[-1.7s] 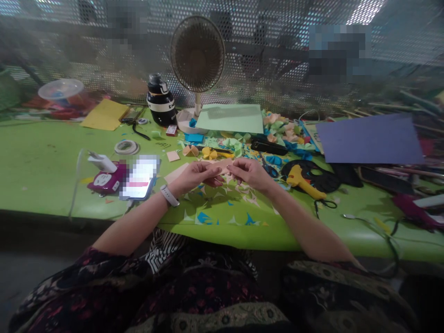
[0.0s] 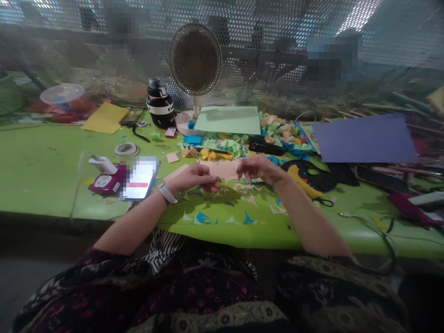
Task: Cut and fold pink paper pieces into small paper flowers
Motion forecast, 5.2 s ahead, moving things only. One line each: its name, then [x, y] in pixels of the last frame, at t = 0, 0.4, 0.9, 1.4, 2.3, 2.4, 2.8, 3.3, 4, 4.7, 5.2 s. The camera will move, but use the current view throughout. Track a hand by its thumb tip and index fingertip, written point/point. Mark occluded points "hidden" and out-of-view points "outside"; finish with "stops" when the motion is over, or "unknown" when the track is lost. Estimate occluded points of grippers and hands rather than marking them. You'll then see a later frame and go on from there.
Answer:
left hand: [219, 180]/[214, 183] [214, 171]/[215, 172] [215, 162]/[210, 169] [216, 165]/[209, 172] [220, 176]/[222, 178] [221, 174]/[223, 178] [221, 174]/[224, 178] [221, 172]/[223, 178] [223, 179]/[220, 184] [221, 180]/[219, 183] [220, 176]/[215, 182]
right hand: [237, 164]/[239, 174] [233, 165]/[243, 169] [214, 175]/[218, 179] [224, 175]/[218, 171] [219, 169]/[224, 172] [219, 169]/[223, 172] [220, 169]/[222, 172] [223, 166]/[229, 166] [221, 172]/[227, 177] [218, 174]/[227, 181] [222, 175]/[230, 181]

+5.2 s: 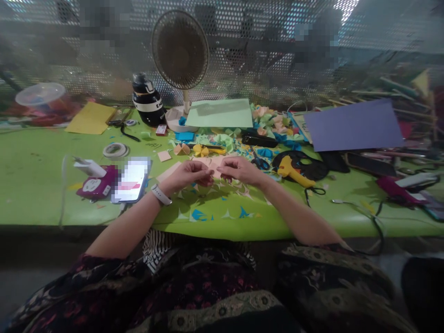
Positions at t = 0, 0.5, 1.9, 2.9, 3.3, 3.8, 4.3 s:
small folded pink paper: [215, 169] [212, 167] [214, 164] [208, 168] [210, 164] [206, 160] [202, 159]
black-handled scissors: [259, 162] [259, 162] [259, 162] [259, 162] [260, 162] [269, 146] [232, 164]
left hand: [213, 172]/[209, 178] [212, 168]/[209, 172] [209, 164]/[209, 163] [214, 171]/[208, 170] [211, 167]/[205, 167] [209, 163]/[204, 165] [203, 156]/[201, 160]
right hand: [215, 171]/[224, 177] [214, 169]/[221, 175] [220, 161]/[219, 168] [251, 161]/[255, 162] [257, 167]/[263, 166] [274, 157]/[275, 157] [222, 169]/[231, 167]

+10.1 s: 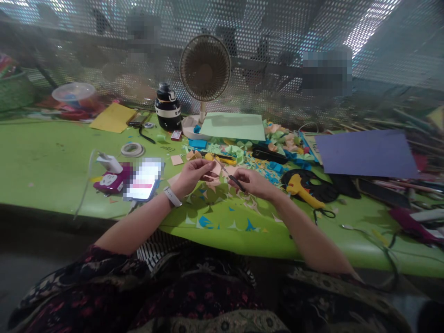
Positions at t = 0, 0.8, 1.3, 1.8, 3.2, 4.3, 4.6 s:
small folded pink paper: [216, 169] [216, 169] [216, 169] [216, 169] [220, 174] [234, 186] [227, 193]
black-handled scissors: [234, 179] [233, 178] [234, 178] [234, 178] [262, 170] stops
left hand: [216, 164]/[215, 167] [216, 164]/[215, 167] [216, 164]/[214, 167] [216, 164]/[214, 167] [216, 171]/[212, 166] [219, 173]/[219, 169] [221, 189]/[220, 184]
right hand: [225, 182]/[235, 184] [225, 181]/[235, 184] [225, 181]/[234, 185] [225, 182]/[236, 185] [259, 172]/[264, 173] [229, 186]/[234, 188] [237, 176]/[237, 176]

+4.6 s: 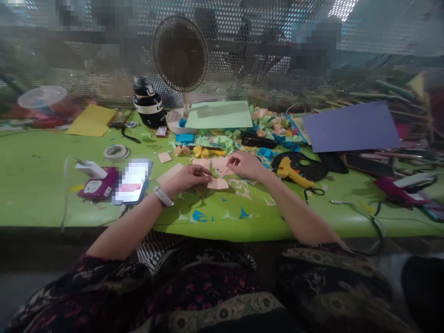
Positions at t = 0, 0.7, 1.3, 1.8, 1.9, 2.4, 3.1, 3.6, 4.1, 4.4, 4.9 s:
pink paper square: [224, 166] [224, 166] [224, 166] [224, 166] [224, 166] [224, 166] [223, 164] [220, 164] [222, 166] [217, 165] [209, 166]
left hand: [212, 181]/[211, 177] [212, 174]/[208, 174] [212, 174]/[210, 175] [212, 175]/[209, 175] [211, 175]/[210, 174] [211, 175]/[210, 175] [211, 175]/[211, 176] [211, 175]/[210, 176] [210, 174]/[210, 176] [208, 157]/[214, 168] [209, 165]/[207, 167]
right hand: [227, 167]/[228, 167] [225, 172]/[226, 168] [225, 170]/[226, 171] [226, 168]/[226, 171] [227, 167]/[226, 170] [224, 172]/[226, 170] [219, 169]/[223, 163] [219, 168]/[222, 165] [226, 160]/[226, 165] [220, 166]/[215, 167] [214, 174]/[209, 172]

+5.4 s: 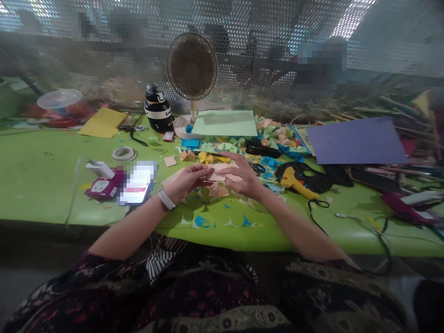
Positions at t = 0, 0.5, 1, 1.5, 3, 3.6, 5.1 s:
left hand: [213, 170]/[209, 172] [215, 170]/[216, 170] [217, 175]/[220, 172] [218, 174]/[221, 172] [216, 175]/[214, 163] [217, 175]/[213, 165] [218, 175]/[215, 182]
right hand: [226, 177]/[217, 175] [219, 173]/[218, 173] [220, 172]/[222, 174] [219, 172]/[222, 175] [221, 176]/[228, 179] [222, 182]/[224, 183] [221, 177]/[221, 177]

